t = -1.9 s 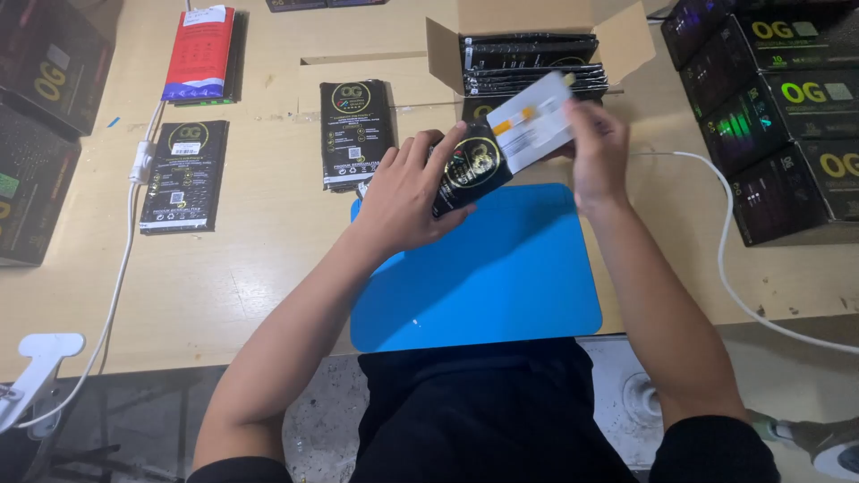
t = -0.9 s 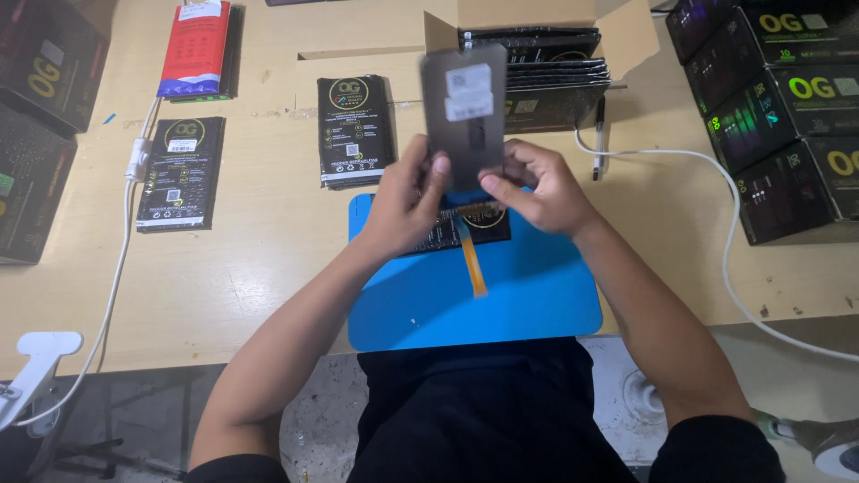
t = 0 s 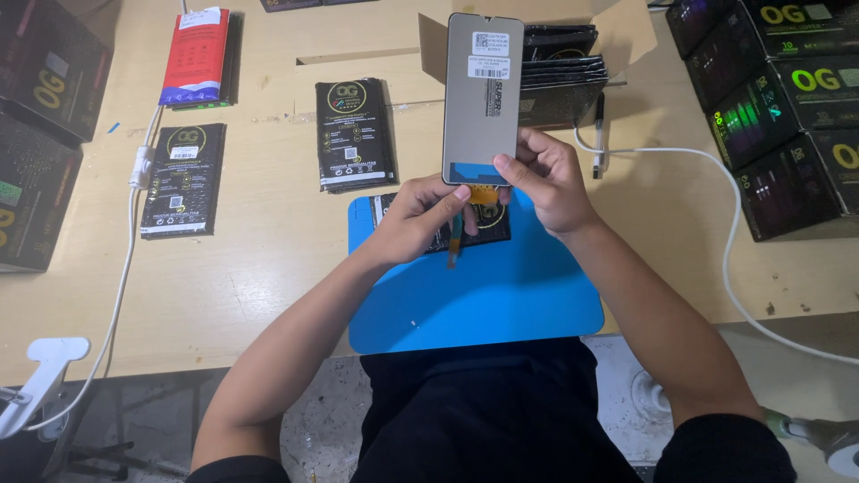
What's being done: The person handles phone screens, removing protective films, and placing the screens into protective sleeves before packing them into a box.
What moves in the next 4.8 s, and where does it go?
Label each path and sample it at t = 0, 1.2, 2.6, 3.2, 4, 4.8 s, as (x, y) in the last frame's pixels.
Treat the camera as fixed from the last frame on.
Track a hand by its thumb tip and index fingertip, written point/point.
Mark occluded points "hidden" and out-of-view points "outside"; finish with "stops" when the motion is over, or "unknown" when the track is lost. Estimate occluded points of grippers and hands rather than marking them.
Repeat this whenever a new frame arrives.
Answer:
phone screen with orange flex cable: (482, 101) (582, 54) (461, 113) (448, 165) (434, 142) (442, 142)
left hand: (465, 190)/(485, 214) (485, 211)/(487, 159) (472, 193)/(480, 190) (470, 203)/(465, 198) (446, 176)/(436, 174) (466, 196)/(432, 110)
right hand: (496, 154)/(486, 147) (573, 98)/(567, 98) (486, 157)/(470, 157) (486, 169)/(460, 162) (442, 246)/(448, 146) (445, 231)/(451, 144)

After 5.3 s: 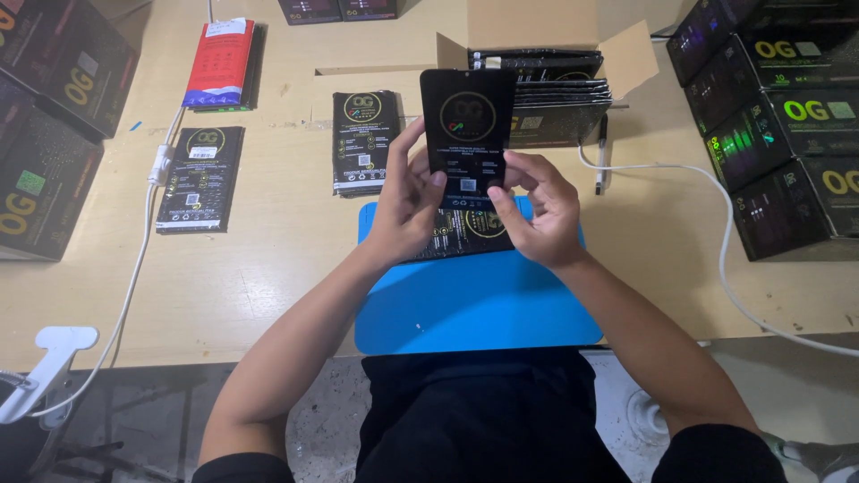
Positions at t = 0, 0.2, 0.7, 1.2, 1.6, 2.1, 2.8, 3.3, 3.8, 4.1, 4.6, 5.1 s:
phone screen with orange flex cable: (467, 140) (487, 157) (518, 178) (469, 164) (433, 99) (433, 90) (436, 92) (438, 89) (438, 90) (437, 90) (439, 90) (470, 121)
left hand: (438, 175)/(425, 115) (454, 184)/(452, 124) (481, 224)/(497, 192) (450, 184)/(448, 171) (428, 162)/(428, 147) (430, 154)/(431, 137) (429, 160)/(431, 141) (431, 157)/(433, 138) (433, 159)/(434, 138) (430, 159)/(432, 141) (432, 157)/(434, 139) (442, 165)/(453, 149)
right hand: (494, 191)/(507, 150) (505, 190)/(542, 125) (558, 142)/(573, 122) (459, 255)/(460, 259) (482, 277)/(487, 266) (501, 264)/(506, 258) (501, 256)/(505, 250) (505, 247)/(511, 241) (506, 241)/(510, 235) (507, 241)/(510, 234) (508, 241)/(509, 235) (571, 162)/(567, 158)

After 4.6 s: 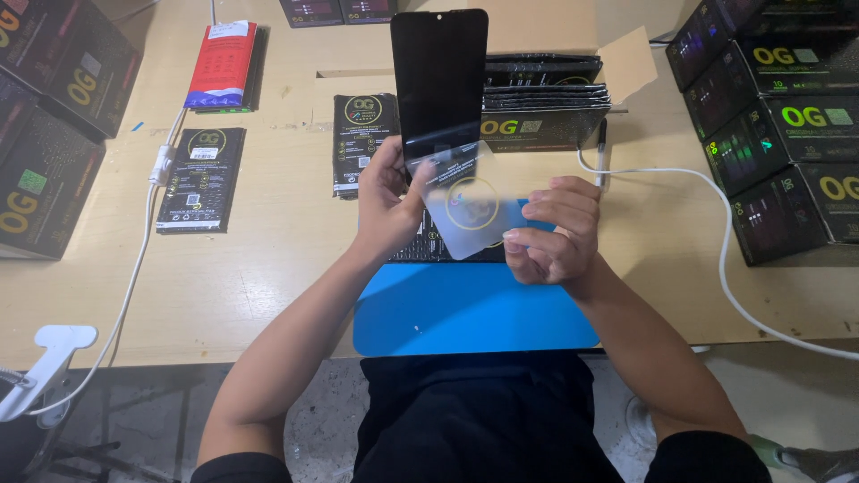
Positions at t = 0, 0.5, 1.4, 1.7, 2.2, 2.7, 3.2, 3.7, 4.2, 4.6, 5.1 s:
phone screen with orange flex cable: (440, 94) (471, 124) (488, 133) (487, 131) (486, 128) (484, 144) (459, 95) (470, 105) (479, 150) (482, 187) (484, 171)
left hand: (433, 160)/(435, 142) (443, 168)/(455, 152) (449, 169)/(433, 126) (432, 148)/(403, 133) (419, 141)/(417, 148) (460, 186)/(454, 158) (434, 158)/(427, 137) (440, 171)/(431, 113) (440, 173)/(450, 156) (434, 175)/(449, 183) (427, 165)/(443, 181)
right hand: (508, 244)/(510, 238) (571, 165)/(568, 162) (572, 126)/(567, 124) (567, 131)/(564, 129) (567, 136)/(563, 132) (542, 138)/(548, 141) (530, 198)/(538, 202) (561, 168)/(569, 169) (559, 145)/(565, 155) (562, 135)/(550, 138) (567, 134)/(558, 139)

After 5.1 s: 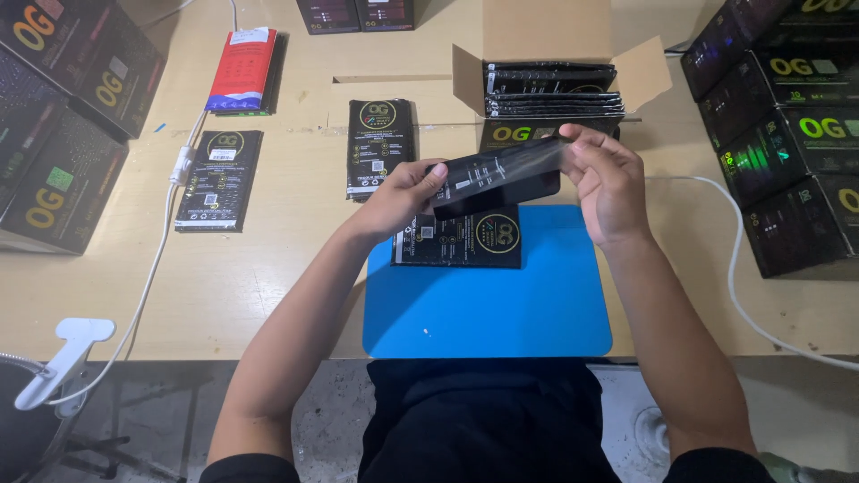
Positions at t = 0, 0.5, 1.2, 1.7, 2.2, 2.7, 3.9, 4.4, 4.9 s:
phone screen with orange flex cable: (494, 178) (496, 158) (489, 144) (494, 146) (481, 144) (508, 179) (515, 132) (513, 137) (519, 129)
left hand: (437, 172)/(453, 187) (437, 155)/(458, 163) (432, 153)/(460, 147) (439, 162)/(464, 149) (430, 150)/(454, 148) (454, 173)/(483, 187) (504, 220)/(504, 220) (498, 213)/(501, 233) (500, 211)/(501, 212)
right hand: (577, 143)/(568, 147) (575, 140)/(571, 142) (478, 221)/(468, 197) (483, 209)/(467, 171) (552, 161)/(529, 125) (554, 165)/(569, 163) (520, 178)/(514, 157) (516, 175)/(510, 156) (518, 172)/(517, 146)

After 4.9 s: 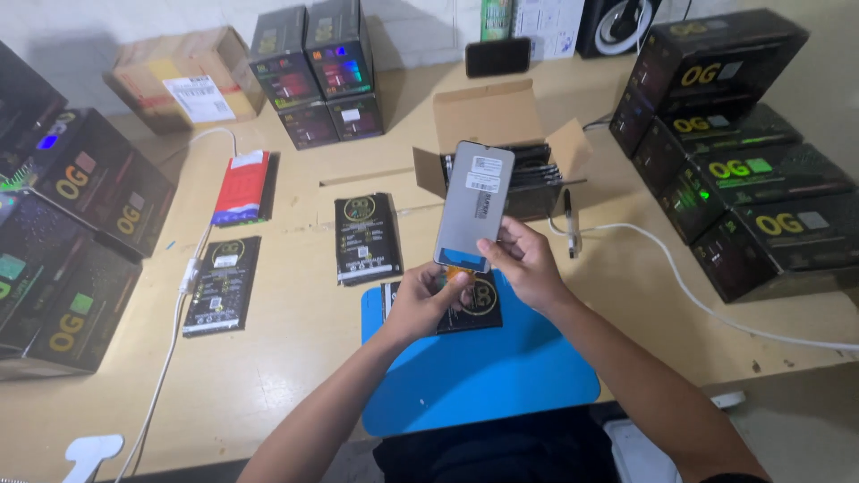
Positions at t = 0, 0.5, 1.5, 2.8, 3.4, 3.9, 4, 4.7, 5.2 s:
phone screen with orange flex cable: (474, 207) (552, 156) (550, 202) hidden hidden hidden hidden hidden hidden
black OG protective sleeve: (450, 303) (450, 303) (451, 286) (450, 248) (498, 123) (500, 160) (502, 156) hidden hidden
black OG protective sleeve: (366, 237) (366, 237) (366, 237) (366, 237) (366, 237) (366, 237) (366, 237) (379, 239) (340, 224)
left hand: (471, 277)/(473, 278) (488, 303)/(482, 262) (470, 330)/(456, 244) (472, 287)/(419, 212) (451, 151)/(461, 130) (503, 187)/(491, 178) (507, 190)/(493, 160) (394, 200)/(391, 197) (321, 226)/(311, 221)
right hand: (478, 242)/(476, 220) (550, 190)/(552, 172) (557, 185)/(576, 148) (481, 253)/(483, 233) (549, 212)/(568, 183) (519, 229)/(520, 206) (514, 232)/(517, 210) (501, 236)/(497, 224) (488, 249)/(481, 237)

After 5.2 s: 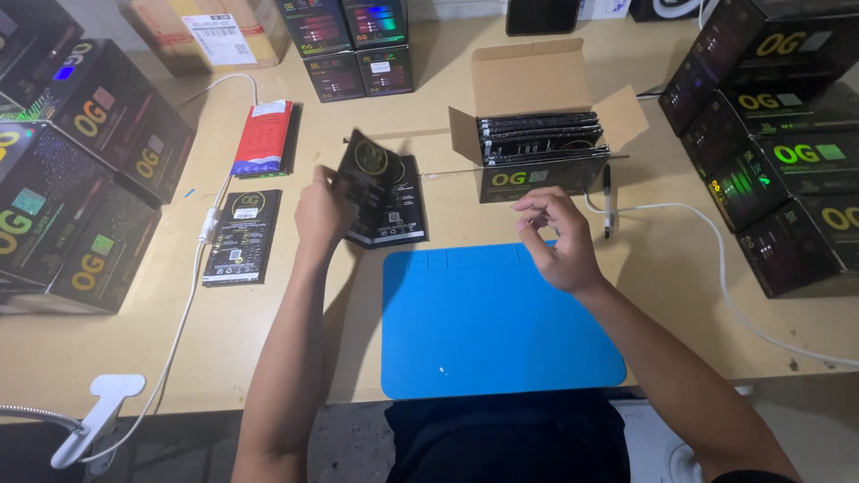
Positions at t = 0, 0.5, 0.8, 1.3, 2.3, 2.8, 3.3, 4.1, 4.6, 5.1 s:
black OG protective sleeve: (362, 185) (475, 225) (476, 226) (477, 241) (490, 234) (497, 244) (485, 279) stops
phone screen with orange flex cable: hidden hidden hidden hidden hidden (590, 179) (541, 246) (499, 179) stops
left hand: (345, 186)/(335, 180) (444, 219)/(444, 207) (496, 279)/(458, 181) (474, 272)/(488, 203) (477, 267)/(485, 200) (495, 277)/(481, 207) (516, 280)/(526, 284) (507, 265)/(509, 233) (495, 253)/(509, 262) (502, 256)/(503, 246)
right hand: (524, 222)/(518, 209) (531, 216)/(526, 189) (518, 226)/(512, 199) (511, 243)/(503, 251) (528, 228)/(529, 203) (665, 147)/(683, 129) (573, 190)/(576, 173) (518, 235)/(512, 225) (523, 224)/(512, 214) (509, 233)/(501, 217)

